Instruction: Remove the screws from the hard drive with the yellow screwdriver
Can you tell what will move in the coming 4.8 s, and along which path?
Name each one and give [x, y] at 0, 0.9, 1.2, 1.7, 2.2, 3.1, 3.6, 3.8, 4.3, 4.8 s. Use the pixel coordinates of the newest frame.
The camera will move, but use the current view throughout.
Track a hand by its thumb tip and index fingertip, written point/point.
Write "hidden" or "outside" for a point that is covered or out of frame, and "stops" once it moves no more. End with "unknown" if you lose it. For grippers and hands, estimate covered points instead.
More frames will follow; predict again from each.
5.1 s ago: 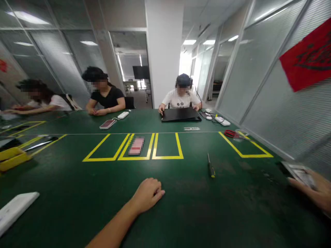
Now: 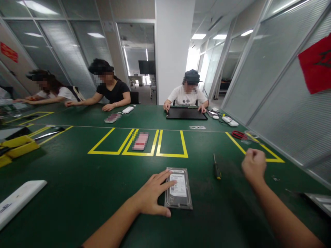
silver hard drive with white label: [178, 187] [178, 187] [178, 187] [178, 187] [177, 187] [171, 190] stops
left hand: [170, 218]/[176, 181] [175, 181]/[179, 179] [174, 182]/[179, 181] [173, 185]/[176, 184] [164, 173]/[165, 175] [161, 168]/[162, 171] stops

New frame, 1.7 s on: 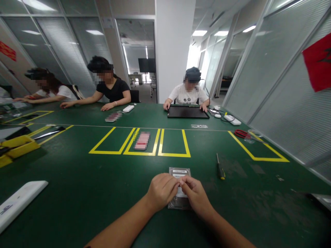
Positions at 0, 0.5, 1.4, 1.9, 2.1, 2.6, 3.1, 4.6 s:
left hand: [176, 185]/[179, 184] [167, 173]/[167, 175] [163, 168]/[164, 171] [164, 168]/[164, 171] [165, 168]/[164, 171] [164, 168]/[165, 172] [164, 169]/[165, 170] [165, 169]/[167, 169]
right hand: [179, 181]/[179, 188] [178, 203]/[174, 182] [172, 218]/[169, 185] unknown

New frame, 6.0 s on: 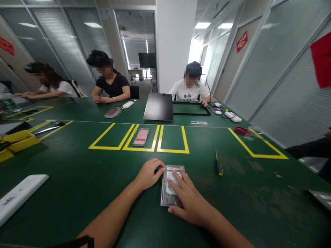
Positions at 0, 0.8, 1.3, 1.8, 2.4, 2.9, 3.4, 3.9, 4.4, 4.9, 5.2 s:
yellow and black screwdriver: [218, 165] [218, 165] [218, 160] [197, 143] [179, 145] [171, 151] [170, 151] [169, 152] stops
left hand: [163, 168]/[164, 169] [176, 216]/[180, 184] [175, 213]/[179, 185] [176, 215]/[180, 185] [160, 168]/[161, 165] [163, 166]/[165, 165] [163, 166]/[165, 166] [163, 166]/[165, 166] [167, 169]/[165, 165] stops
right hand: [172, 212]/[168, 180] [216, 170]/[223, 172] [221, 163]/[225, 165] [203, 139]/[204, 140] [182, 138]/[182, 134] [172, 146]/[172, 143] [171, 147]/[172, 144] [170, 147]/[170, 144] [169, 148]/[169, 143] [169, 146]/[168, 142] [168, 146]/[169, 145]

